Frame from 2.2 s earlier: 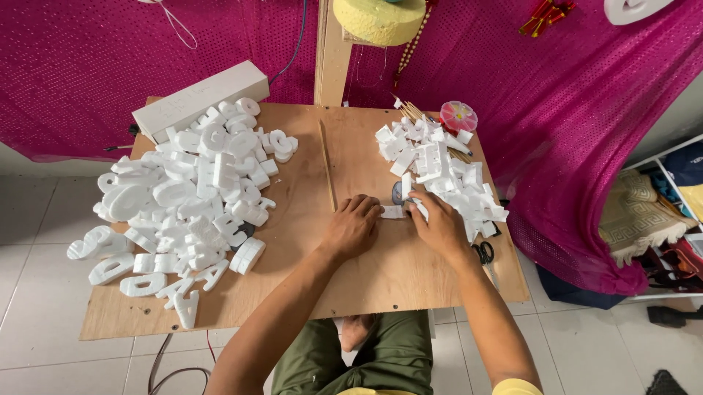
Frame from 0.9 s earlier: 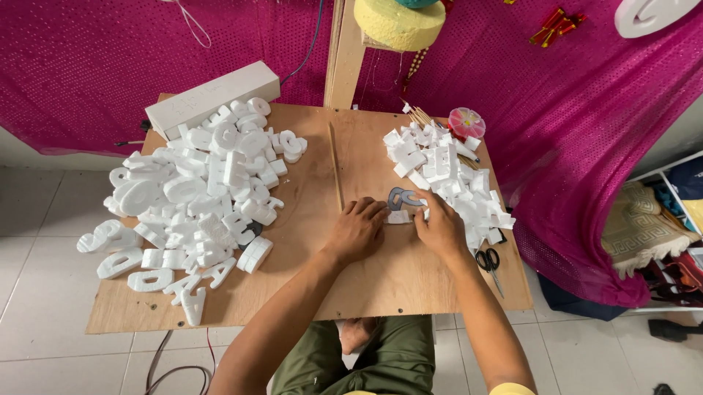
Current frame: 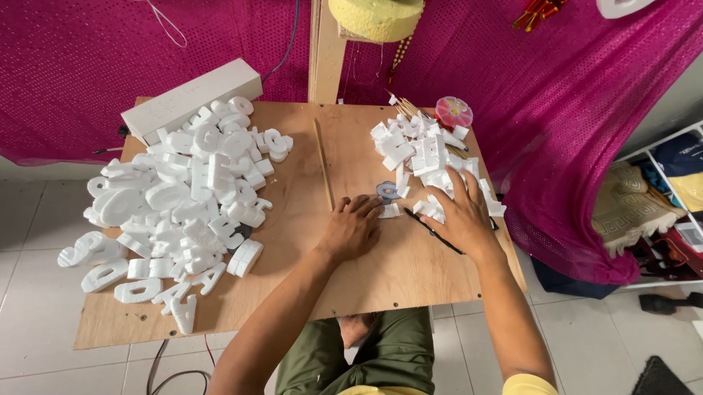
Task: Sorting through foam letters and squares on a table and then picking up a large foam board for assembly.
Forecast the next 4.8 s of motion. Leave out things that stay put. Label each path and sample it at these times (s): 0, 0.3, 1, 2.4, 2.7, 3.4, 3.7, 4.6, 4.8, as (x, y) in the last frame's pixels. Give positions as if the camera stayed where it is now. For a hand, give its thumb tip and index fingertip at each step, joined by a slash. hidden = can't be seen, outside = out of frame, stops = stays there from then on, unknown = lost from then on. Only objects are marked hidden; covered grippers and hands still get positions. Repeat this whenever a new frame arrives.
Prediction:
right hand: (426, 217)/(429, 187) (431, 201)/(436, 174) (421, 208)/(427, 197) (433, 193)/(430, 192) (426, 194)/(428, 193) (416, 194)/(418, 181) (416, 194)/(418, 183) (390, 207)/(394, 202) (393, 197)/(393, 188)

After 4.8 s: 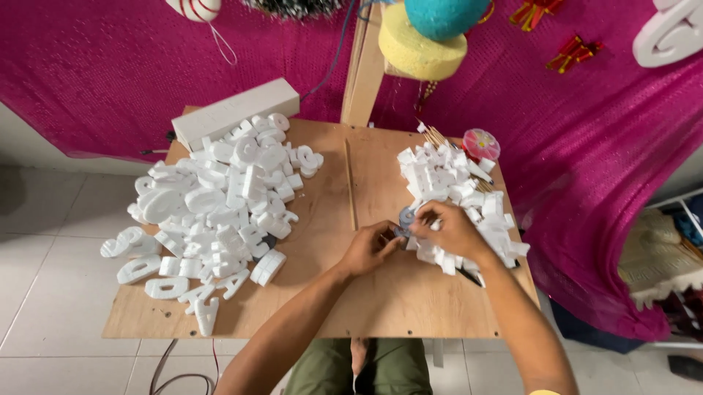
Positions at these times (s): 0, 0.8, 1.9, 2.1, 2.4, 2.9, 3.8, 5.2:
left hand: (403, 242)/(402, 237) (404, 244)/(402, 243) (401, 246)/(402, 242) (400, 247)/(403, 239) (396, 241)/(397, 233) (393, 241)/(394, 232) (389, 231)/(390, 224) (389, 230)/(387, 226)
right hand: (415, 223)/(416, 214) (422, 131)/(434, 127) (457, 131)/(456, 130) (477, 142)/(474, 132) (430, 171)/(430, 149) (434, 188)/(433, 173) (408, 257)/(408, 246) (434, 240)/(432, 234)

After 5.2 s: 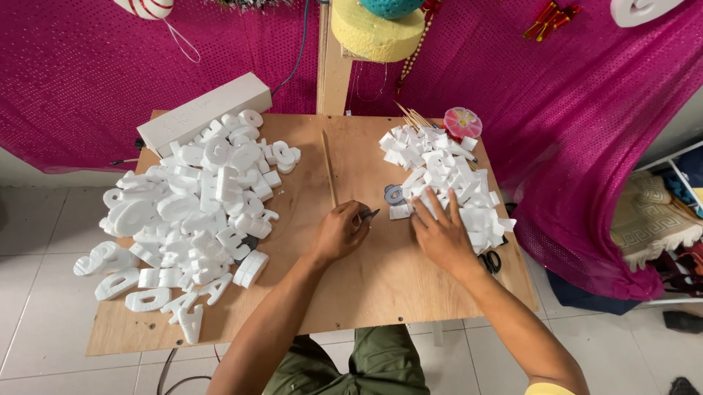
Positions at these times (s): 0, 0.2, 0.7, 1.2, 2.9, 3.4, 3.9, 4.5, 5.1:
large white foam board: hidden hidden hidden hidden (458, 188) (547, 157) (512, 181) (542, 234) (581, 176)
flat letter A template, gray and white: (368, 215) (366, 216) (374, 224) (369, 219) (308, 295) (286, 287) (286, 284) (283, 290) (269, 293)
pile of white foam squares and scraps: (446, 183) (455, 180) (410, 221) stops
left hand: (368, 220)/(366, 217) (367, 224)/(366, 217) (375, 226)/(371, 225) (371, 222)/(372, 219) (310, 297)/(311, 295) (286, 288)/(289, 287) (288, 283)/(289, 284) (283, 291)/(288, 292) (271, 291)/(271, 294)
right hand: (416, 226)/(414, 220) (418, 237)/(418, 220) (537, 293)/(548, 282) (430, 323)/(435, 320) (562, 311)/(573, 305) (556, 336)/(584, 299) (455, 314)/(470, 272) (450, 280)/(475, 275) (478, 307)/(504, 292)

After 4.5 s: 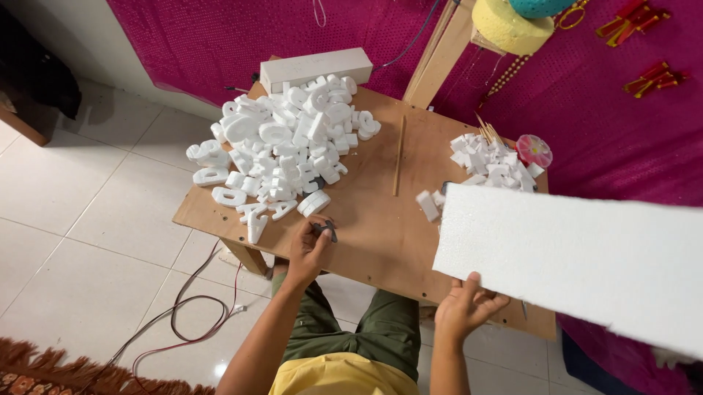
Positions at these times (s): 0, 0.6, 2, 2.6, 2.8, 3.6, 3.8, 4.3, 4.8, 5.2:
large white foam board: (582, 261) (641, 217) (385, 304) (385, 301) (376, 301) (451, 206) (466, 230) (492, 226) (481, 214) (479, 204)
flat letter A template, gray and white: (326, 228) (314, 227) (237, 261) (228, 265) (213, 268) (287, 272) (315, 274) (357, 246) (376, 241) (374, 243)
left hand: (327, 229)/(329, 233) (316, 226)/(315, 229) (257, 271)/(246, 257) (253, 272)/(240, 262) (236, 278)/(224, 269) (313, 282)/(299, 254) (343, 284)/(328, 270) (356, 252)/(359, 244) (375, 247)/(383, 228) (427, 209)/(416, 185)
right hand: (476, 278)/(501, 282) (494, 313)/(525, 306) (488, 347)/(483, 339) (485, 340)/(481, 337) (485, 339)/(476, 338) (499, 251)/(513, 239) (483, 285)/(475, 265) (514, 266)/(535, 253) (514, 248)/(524, 228) (517, 236)/(529, 221)

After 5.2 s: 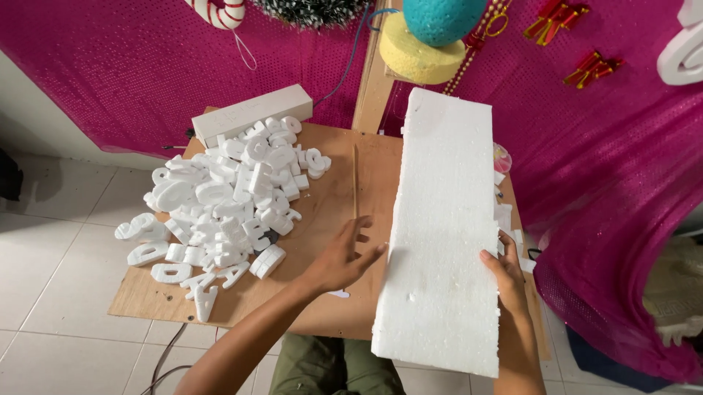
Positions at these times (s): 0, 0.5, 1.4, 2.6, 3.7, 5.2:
large white foam board: (443, 225) (434, 231) (424, 219) (479, 298) (375, 202) (372, 189)
left hand: (382, 250)/(370, 222) (392, 254)/(380, 210) (379, 242)/(370, 202) (386, 270)/(406, 249) (291, 228)/(310, 224) (269, 213)/(296, 207)
right hand: (486, 255)/(496, 234) (483, 248)/(489, 229) (468, 237)/(475, 217) (528, 299)/(519, 262) (524, 239)/(515, 218) (513, 226)/(512, 206)

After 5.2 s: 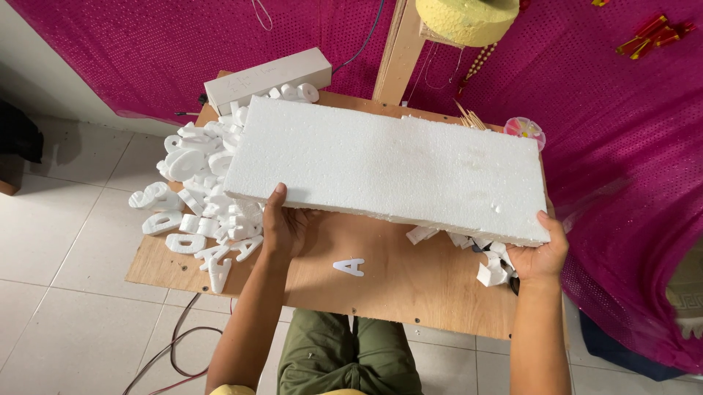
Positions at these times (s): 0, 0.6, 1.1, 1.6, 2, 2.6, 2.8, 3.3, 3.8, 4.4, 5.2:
large white foam board: (390, 169) (389, 168) (390, 166) (391, 161) (391, 158) (390, 156) (389, 155) (390, 153) (390, 151) stops
left hand: (282, 190)/(309, 184) (282, 186)/(308, 180) (284, 181)/(307, 176) (283, 177)/(307, 172) (283, 173)/(308, 168) (284, 170)/(308, 164) (283, 168)/(309, 162) (284, 165)/(310, 161) (283, 164)/(307, 163) (284, 159)/(307, 160) (285, 159)/(302, 161)
right hand: (541, 215)/(542, 193) (540, 210)/(540, 191) (538, 206)/(537, 188) (538, 203)/(539, 184) (535, 199)/(538, 181) (535, 194)/(536, 177) (535, 194)/(537, 177) (534, 189)/(537, 173) (535, 185)/(536, 167) (535, 182)/(536, 165) (533, 179)/(534, 166)

